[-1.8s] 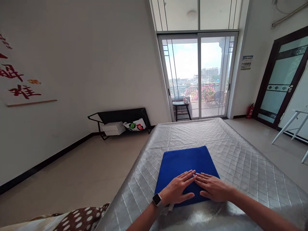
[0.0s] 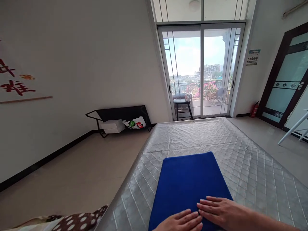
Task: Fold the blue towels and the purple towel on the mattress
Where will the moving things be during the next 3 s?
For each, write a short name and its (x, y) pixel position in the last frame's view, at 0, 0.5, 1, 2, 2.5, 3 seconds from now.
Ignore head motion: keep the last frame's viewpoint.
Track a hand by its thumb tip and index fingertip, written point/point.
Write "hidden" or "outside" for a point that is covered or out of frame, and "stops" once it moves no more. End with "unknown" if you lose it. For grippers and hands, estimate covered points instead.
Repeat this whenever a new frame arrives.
folded blue towel stack: (190, 186) (190, 186) (190, 186) (190, 186) (201, 206) (194, 195)
left hand: outside/(203, 214) (189, 165)/(191, 155) (187, 161)/(186, 155) outside/(160, 216) unknown
right hand: outside/(195, 211) (197, 163)/(194, 155) (201, 158)/(200, 151) (223, 214)/(219, 193) (234, 204)/(227, 195) (229, 199)/(225, 189)

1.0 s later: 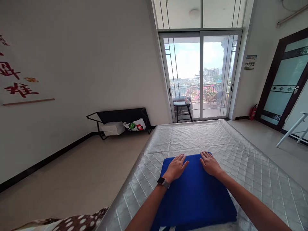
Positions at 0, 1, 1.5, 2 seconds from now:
folded blue towel stack: (193, 191) (193, 191) (200, 197) (194, 190)
left hand: (187, 161)/(186, 155) outside/(162, 213) unknown
right hand: (201, 158)/(200, 152) (222, 211)/(218, 192) (232, 200)/(226, 193) (227, 196)/(224, 188)

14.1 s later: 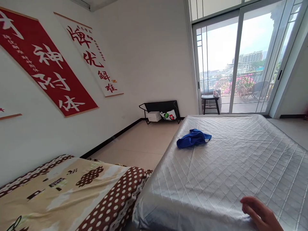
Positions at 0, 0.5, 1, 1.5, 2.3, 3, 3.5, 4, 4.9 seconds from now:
blue towel with white tag: hidden hidden (171, 212) (183, 213) (201, 219) (220, 198) (252, 205) (209, 162) (206, 115)

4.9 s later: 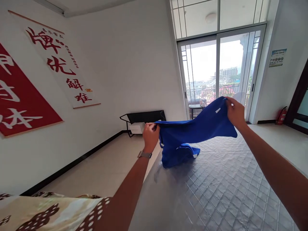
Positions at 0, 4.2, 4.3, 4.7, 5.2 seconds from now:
blue towel with white tag: (193, 130) (210, 158) stops
blue towel with green trim: hidden (186, 209) (196, 224) outside outside
left hand: (158, 125)/(159, 126) (141, 181)/(143, 176) (155, 188)/(157, 184) (184, 214)/(186, 216) (191, 224)/(191, 218)

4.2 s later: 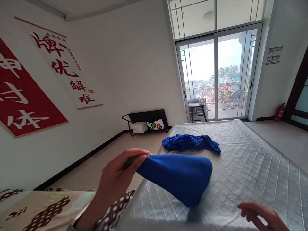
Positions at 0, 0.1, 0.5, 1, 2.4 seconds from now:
blue towel with green trim: (180, 176) (187, 185) (193, 214) (192, 212) (185, 195)
left hand: (146, 154)/(147, 155) (157, 159)/(158, 161) (179, 179)/(181, 183) (184, 188)/(185, 185) unknown

